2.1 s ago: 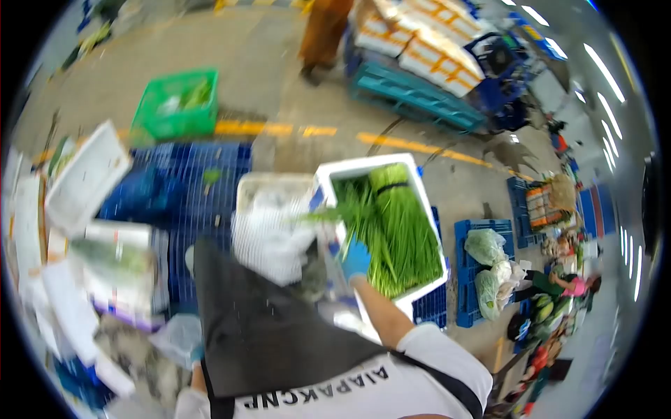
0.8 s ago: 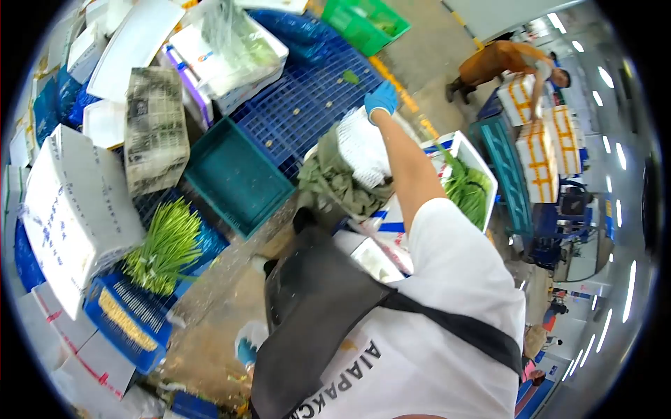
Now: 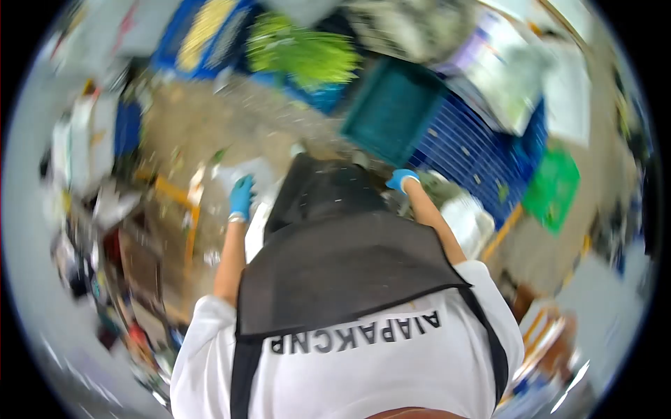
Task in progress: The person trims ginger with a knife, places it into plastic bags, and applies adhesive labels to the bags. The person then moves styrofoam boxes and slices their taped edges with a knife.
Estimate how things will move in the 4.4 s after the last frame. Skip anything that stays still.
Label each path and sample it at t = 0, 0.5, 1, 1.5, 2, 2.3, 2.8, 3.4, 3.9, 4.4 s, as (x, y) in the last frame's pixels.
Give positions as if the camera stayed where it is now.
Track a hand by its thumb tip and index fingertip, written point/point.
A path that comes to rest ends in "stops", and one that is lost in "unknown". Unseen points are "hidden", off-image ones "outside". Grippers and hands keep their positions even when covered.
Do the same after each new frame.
clear plastic bag: (246, 180) (186, 197) (149, 173) (154, 230) (95, 227) (84, 194) (75, 204) (69, 195) (70, 179) (69, 178)
left hand: (249, 179)/(252, 176) (133, 225)/(138, 214) (100, 194)/(98, 188) (120, 235)/(126, 243) (54, 220)/(56, 223) (65, 222)/(66, 220) (56, 221)/(56, 217) (48, 201)/(50, 198) (50, 174)/(50, 174) (46, 166)/(51, 167)
right hand: (387, 183)/(394, 180) (271, 120)/(279, 116) (128, 168)/(120, 158) (88, 124)/(93, 121) (75, 208)/(74, 209) (56, 196)/(59, 198) (64, 161)/(66, 148) (48, 168)/(51, 165) (51, 165)/(55, 164) (51, 160)/(56, 159)

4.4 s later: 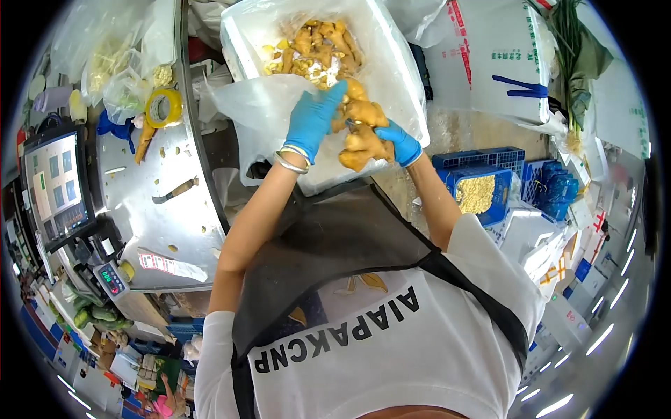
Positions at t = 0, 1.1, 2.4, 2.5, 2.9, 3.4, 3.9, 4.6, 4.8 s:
clear plastic bag: (262, 117) (194, 192) (188, 236) stops
curved knife with wooden handle: (175, 192) hidden hidden hidden hidden hidden hidden (281, 180) (307, 178)
knobbly ginger root: (362, 131) (245, 166) (176, 221) stops
large long ginger root: hidden hidden (312, 88) (289, 85) (254, 134) (196, 242) (199, 274) (201, 243) (214, 208)
left hand: (342, 88)/(328, 104) (200, 260)/(220, 233) (180, 287)/(180, 289) (167, 283)/(164, 287) (272, 155)/(267, 131) (192, 242)/(189, 230) (197, 280)/(195, 264) (178, 237)/(190, 230) (187, 198)/(204, 189)
right hand: (375, 131)/(357, 118) (245, 190)/(234, 186) (326, 95)/(337, 97) (314, 98)/(318, 94) (300, 145)/(300, 139) (233, 25)/(214, 32) (158, 221)/(154, 207) (212, 172)/(223, 170) (275, 196)/(276, 214)

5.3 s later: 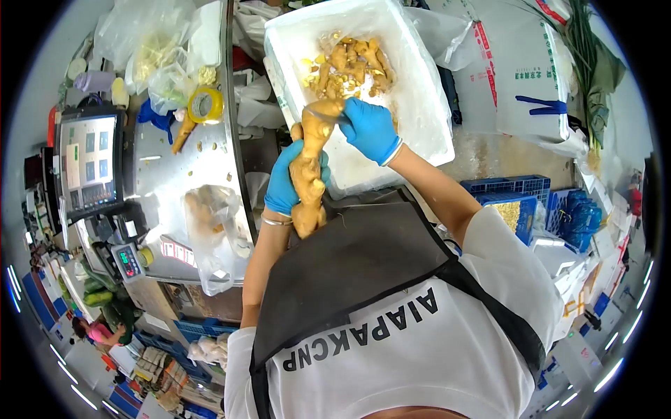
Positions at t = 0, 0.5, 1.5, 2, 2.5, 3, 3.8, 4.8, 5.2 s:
clear plastic bag: (217, 233) (217, 233) (217, 233) (217, 233) (217, 233) (217, 233) (217, 233) (208, 241) (205, 283)
curved knife with wooden handle: (335, 118) (336, 108) (339, 145) (352, 138) (358, 129) (364, 120) (340, 116) (186, 226) (165, 256)
knobbly ginger root: (204, 213) (204, 213) (204, 213) (204, 213) (204, 213) (204, 213) (204, 213) (204, 213) (206, 288)
large long ginger root: (312, 166) (312, 162) (324, 168) (332, 171) (328, 155) (289, 133) (331, 124) (238, 216) (211, 248)
left hand: (299, 142)/(319, 149) (297, 129)/(316, 135) (332, 171)/(323, 146) (340, 176)/(328, 145) (332, 152)/(319, 132) (258, 118)/(272, 109) (290, 124)/(296, 114) (188, 287)/(192, 281) (178, 346)/(181, 339)
right hand: (340, 118)/(343, 112) (335, 110)/(338, 105) (353, 136)/(329, 115) (366, 134)/(351, 121) (368, 115)/(352, 96) (359, 123)/(353, 114) (336, 135)/(330, 128) (187, 249)/(176, 218) (169, 265)/(170, 262)

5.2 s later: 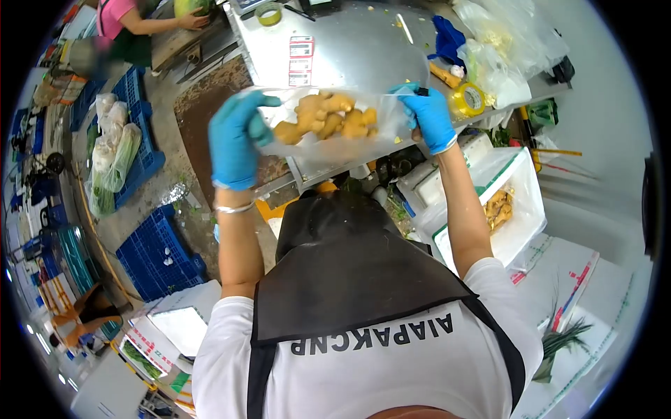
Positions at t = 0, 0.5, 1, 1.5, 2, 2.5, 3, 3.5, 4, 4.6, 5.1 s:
clear plastic bag: (325, 124) (216, 165) (231, 157) stops
curved knife with wooden handle: (416, 92) (232, 115) (277, 102) (353, 112) (357, 113) (359, 114) (363, 116) (403, 141) (328, 103) (288, 92) (302, 46)
knobbly ginger root: (304, 120) (218, 165) (232, 152) (232, 152) hidden hidden hidden hidden hidden hidden hidden
large long ginger root: (344, 117) (240, 151) (251, 148) (251, 148) hidden hidden hidden hidden hidden hidden hidden
strip of red-bordered labels: (301, 63) (301, 63) (301, 63) (301, 63) (301, 63) (301, 63) (301, 63) (305, 93) (312, 155) (315, 164) (309, 111)
left hand: (256, 99)/(272, 104) (180, 191)/(186, 190) (202, 195)/(198, 198) (233, 170)/(235, 174) (225, 155)/(224, 158) (233, 164)/(229, 162) (296, 159)/(281, 148) (308, 115)/(296, 108) (317, 196)/(318, 183) (317, 202)/(316, 188) (320, 165)/(314, 161)
right hand: (403, 94)/(396, 92) (226, 130)/(223, 127) (272, 119)/(278, 102) (355, 128)/(361, 107) (359, 130)/(367, 110) (361, 130)/(368, 110) (367, 131)/(372, 114) (394, 139)/(381, 142) (317, 91)/(317, 107) (284, 89)/(288, 108) (291, 52)/(296, 57)

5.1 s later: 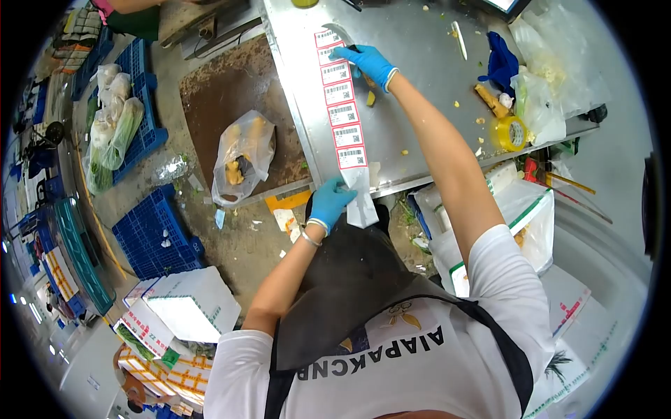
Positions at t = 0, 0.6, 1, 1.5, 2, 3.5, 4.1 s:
curved knife with wooden handle: (349, 44) (442, 158) (526, 243) (510, 253) (510, 214) (518, 252) (513, 244)
slender ginger piece: hidden hidden hidden hidden hidden (521, 266) (507, 255)
left hand: (353, 192)/(345, 184) (336, 183)/(319, 164) (482, 237)/(489, 221) (485, 279)/(486, 274) (489, 275)/(488, 270) (521, 262)/(521, 274) (513, 262)/(510, 257)
right hand: (337, 51)/(338, 56) (428, 155)/(425, 150) (522, 242)/(519, 231) (507, 251)/(505, 250) (509, 223)/(510, 217) (518, 253)/(510, 252) (510, 242)/(505, 239)

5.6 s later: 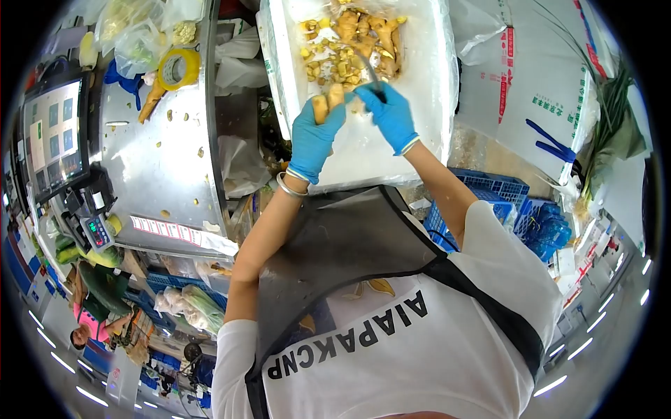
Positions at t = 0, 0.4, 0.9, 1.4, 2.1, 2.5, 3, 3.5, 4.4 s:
clear plastic bag: (215, 274) (215, 274) (215, 274) (215, 274) (215, 274) (215, 274) (215, 274) (215, 274) (186, 330)
curved knife with wooden handle: (373, 80) (286, 127) (205, 188) (195, 246) (186, 244) (171, 240) (161, 209) (174, 278) hidden
slender ginger piece: (320, 109) (350, 157) (224, 319) (280, 334) (222, 269) (219, 277) hidden hidden hidden
small ginger piece: (335, 97) (359, 152) (214, 318) (275, 332) (222, 266) (217, 273) hidden hidden hidden
left hand: (348, 110)/(341, 96) (359, 166)/(352, 144) (211, 324)/(221, 310) (270, 339)/(263, 327) (220, 272)/(219, 265) (223, 282)/(221, 274) (238, 304)/(237, 301) (228, 294)/(240, 295) (200, 382)/(191, 377)
right hand: (365, 88)/(361, 95) (366, 108)/(356, 94) (202, 152)/(198, 143) (182, 222)/(188, 216) (179, 220)/(182, 218) (179, 218)/(183, 216) (175, 185)/(160, 169) (207, 300)/(189, 284) (161, 332)/(162, 323)

